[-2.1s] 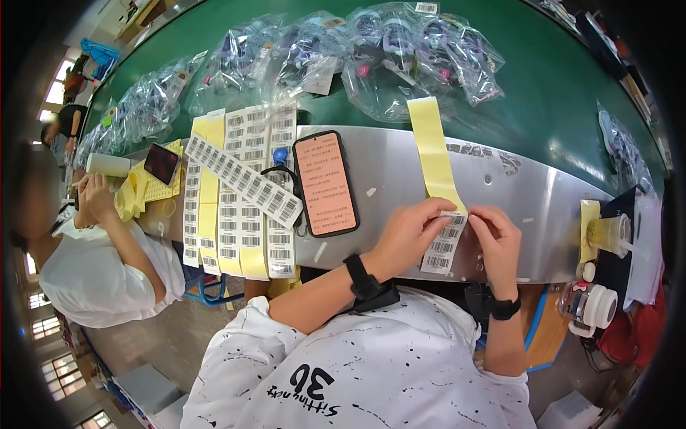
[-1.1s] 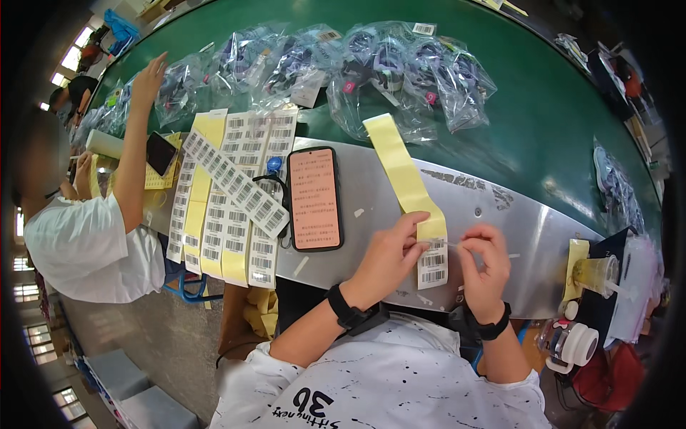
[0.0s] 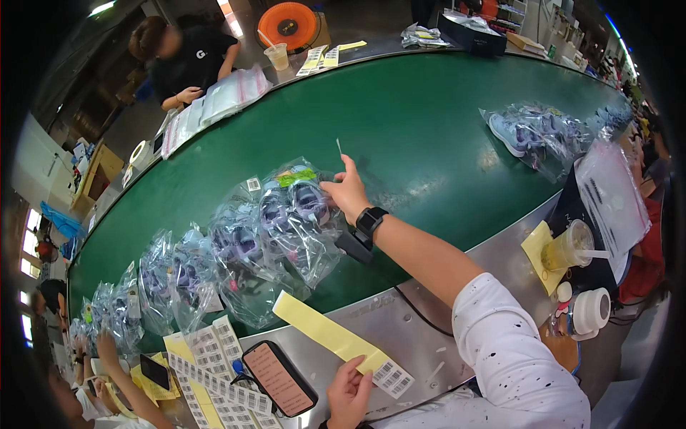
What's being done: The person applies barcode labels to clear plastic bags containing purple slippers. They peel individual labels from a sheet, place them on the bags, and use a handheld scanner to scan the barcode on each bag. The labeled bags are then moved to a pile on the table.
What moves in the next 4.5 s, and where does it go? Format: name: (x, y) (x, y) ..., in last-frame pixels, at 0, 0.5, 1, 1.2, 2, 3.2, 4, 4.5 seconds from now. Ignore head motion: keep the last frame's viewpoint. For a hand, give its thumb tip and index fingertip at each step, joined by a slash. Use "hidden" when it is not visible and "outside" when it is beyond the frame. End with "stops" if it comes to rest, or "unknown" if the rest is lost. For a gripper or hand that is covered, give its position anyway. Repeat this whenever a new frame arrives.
yellow label backing strip: (338, 339) (337, 340) (342, 339) (338, 341) (341, 338) (344, 340) (355, 333) (348, 338)
bag of purple slippers: (301, 214) (293, 220) (289, 220) (289, 220) (277, 227) (239, 227) stops
bag of purple slippers: (522, 135) (522, 135) (522, 135) (522, 135) (522, 135) (522, 135) (349, 230) (314, 222)
small barcode label: (339, 147) (344, 143) (358, 162) (353, 146) (333, 182) (239, 189) stops
left hand: (367, 374)/(360, 359) (371, 372)/(365, 355) (370, 372)/(364, 357) (369, 372)/(363, 358) (373, 371)/(369, 356) (375, 369)/(369, 354) (372, 360)/(370, 350) (375, 369)/(372, 356)
right hand: (322, 184)/(343, 157) (330, 185)/(349, 152) (361, 164)/(365, 160) (337, 180)/(356, 155) (342, 180)/(352, 180) (321, 168)/(325, 141) (385, 218)/(376, 210) (392, 359)/(396, 360)

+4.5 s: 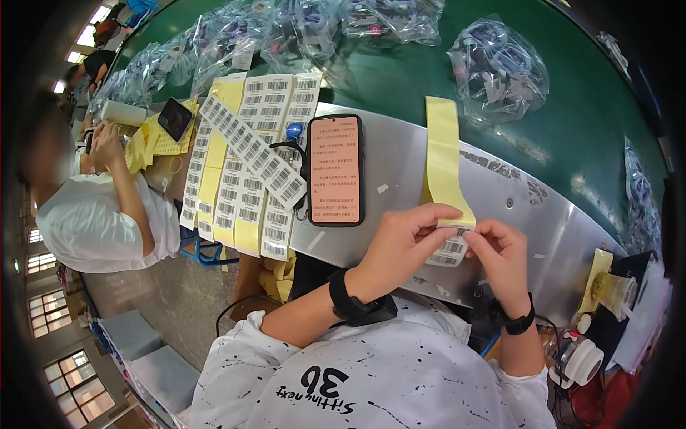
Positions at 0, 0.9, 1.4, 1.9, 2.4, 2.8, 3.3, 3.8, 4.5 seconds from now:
yellow label backing strip: (445, 177) (411, 165) (411, 160) (435, 165) (437, 163) (447, 164) (439, 158) (424, 171) (435, 174)
bag of purple slippers: (497, 70) (497, 70) (497, 70) (478, 54) (476, 48) (432, 25) stops
bag of purple slippers: (641, 198) (641, 198) (641, 198) (641, 198) (641, 198) (636, 193) (592, 160) (537, 115) (537, 115)
small barcode label: (457, 230) (495, 209) (582, 88) (541, 64) (529, 60) (485, 34) stops
small barcode label: hidden hidden hidden hidden hidden hidden (450, 227) (448, 234) (449, 244)
left hand: (449, 232)/(454, 215) (414, 241)/(426, 213) (395, 236)/(399, 203) (418, 234)/(425, 209) (428, 231)/(432, 204) (440, 237)/(444, 209) (442, 223)/(447, 192) (438, 228)/(444, 219) (443, 240)/(450, 229)
right hand: (468, 235)/(469, 240) (518, 220)/(522, 220) (566, 110)/(562, 107) (521, 77)/(528, 89) (512, 73)/(518, 75) (618, 175)/(619, 174) (592, 141)/(591, 135) (467, 230)/(471, 222) (469, 244)/(473, 242)

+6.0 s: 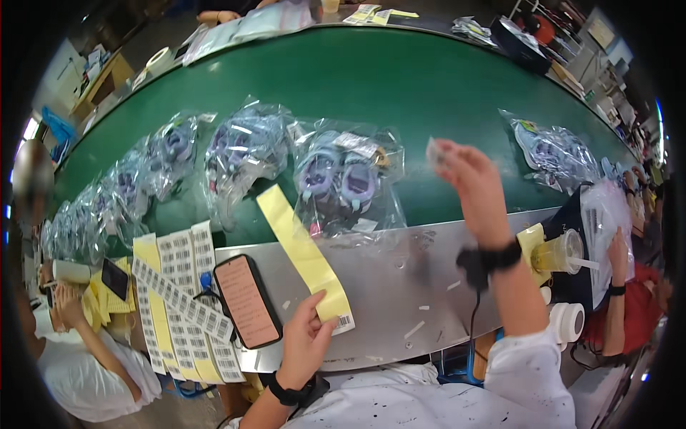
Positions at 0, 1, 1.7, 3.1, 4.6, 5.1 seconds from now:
yellow label backing strip: (308, 257) (310, 260) (307, 265) (349, 281) stops
bag of purple slippers: (345, 180) (345, 180) (341, 150) (337, 148) (309, 165) (309, 165)
small barcode label: (434, 153) (415, 90) (381, 119) (383, 93) hidden (383, 87)
left hand: (333, 323)/(324, 295) (335, 325)/(327, 301) (332, 326)/(324, 302) (346, 235)/(344, 215) (324, 89)/(317, 101) (359, 90)/(350, 88)
right hand: (451, 156)/(445, 157) (417, 102)/(424, 94) (387, 119)/(394, 119) (378, 109)/(378, 114) (375, 89)/(372, 88) (380, 92)/(376, 88)

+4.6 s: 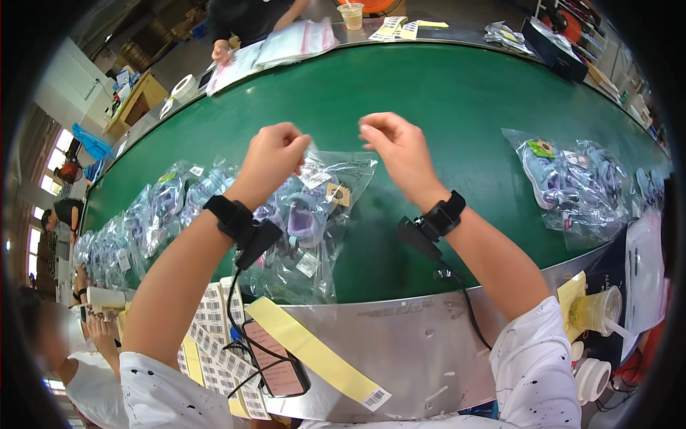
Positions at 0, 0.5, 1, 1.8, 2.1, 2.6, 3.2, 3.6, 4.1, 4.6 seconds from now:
yellow label backing strip: (316, 352) (316, 352) (316, 352) (316, 352) (316, 352) (316, 352) (316, 352) (346, 363) (383, 366) (383, 353)
bag of purple slippers: (302, 220) (302, 220) (302, 220) (302, 220) (302, 220) (287, 223) (216, 280) stops
small barcode label: hidden (318, 163) (343, 156) (318, 155) (319, 160) (322, 160) (298, 223) stops
small barcode label: (375, 399) (375, 399) (375, 399) (375, 399) (375, 399) (375, 399) (375, 399) (375, 399) (375, 399) (404, 398)
left hand: (306, 136)/(301, 150) (332, 142)/(328, 136) (339, 156)/(334, 143) (319, 143)/(313, 150) (318, 143)/(311, 151) (312, 138)/(302, 143) (236, 424)/(237, 400) (365, 397)/(364, 384) (413, 369)/(410, 360) (406, 368)/(407, 356)
right hand: (364, 129)/(364, 126) (360, 138)/(359, 131) (376, 135)/(379, 140) (341, 144)/(348, 142) (342, 147)/(349, 149) (346, 149)/(348, 148) (343, 199)/(357, 197) (365, 345)/(370, 341) (435, 357)/(432, 356) (432, 363)/(435, 363)

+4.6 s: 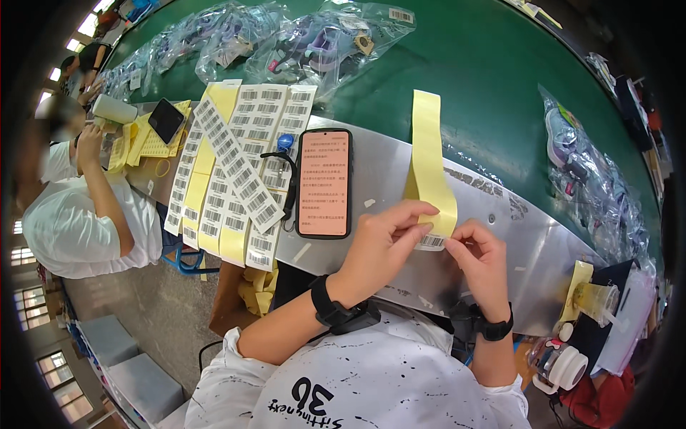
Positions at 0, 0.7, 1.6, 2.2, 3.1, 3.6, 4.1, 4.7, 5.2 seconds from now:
yellow label backing strip: (430, 172) (415, 167) (422, 171) (425, 173) (418, 170) (414, 168) (364, 137) (414, 161) (410, 168)
bag of purple slippers: (571, 150) (571, 150) (571, 150) (571, 150) (547, 131) (457, 93) (436, 94) (424, 95) (424, 91)
small barcode label: (432, 241) (441, 234) (446, 244) (445, 246) (593, 98) (502, 37) (530, 68) (511, 48) (495, 63)
left hand: (425, 231)/(430, 219) (431, 241)/(441, 226) (437, 245)/(444, 231) (439, 248)/(445, 233) (418, 267)/(425, 237) (413, 269)/(421, 240) (373, 258)/(371, 216) (411, 270)/(420, 241) (411, 269)/(418, 244)
right hand: (449, 241)/(451, 244) (463, 233)/(465, 224) (461, 245)/(463, 236) (463, 247)/(466, 242) (579, 120)/(590, 109) (478, 74)/(502, 53) (515, 87)/(527, 81) (488, 68)/(509, 58) (495, 64)/(496, 68)

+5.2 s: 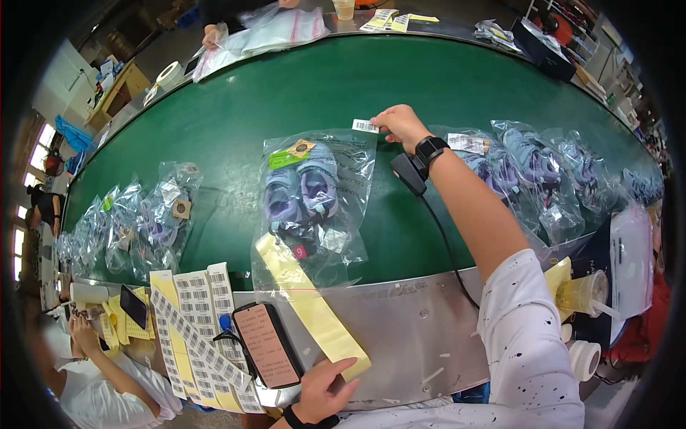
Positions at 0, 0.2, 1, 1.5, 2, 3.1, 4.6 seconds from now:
yellow label backing strip: (314, 309) (313, 311) (346, 404) (254, 425) hidden hidden hidden
bag of purple slippers: (313, 198) (309, 202) (255, 275) stops
small barcode label: (366, 125) (358, 133) (308, 211) stops
full strip of barcode labels: (199, 343) (199, 343) (199, 343) (199, 343) (200, 340) (438, 361) (425, 407)
left hand: (355, 380)/(352, 361) (355, 381)/(352, 362) (309, 424)/(301, 426) (228, 411)/(224, 410) (249, 380)/(241, 374) (399, 417)/(397, 405) (423, 393)/(433, 380)
right hand: (370, 120)/(374, 122) (363, 127)/(368, 129) (399, 296)/(399, 298) (427, 373)/(422, 373) (428, 383)/(424, 380) (452, 341)/(435, 335) (448, 377)/(447, 375)

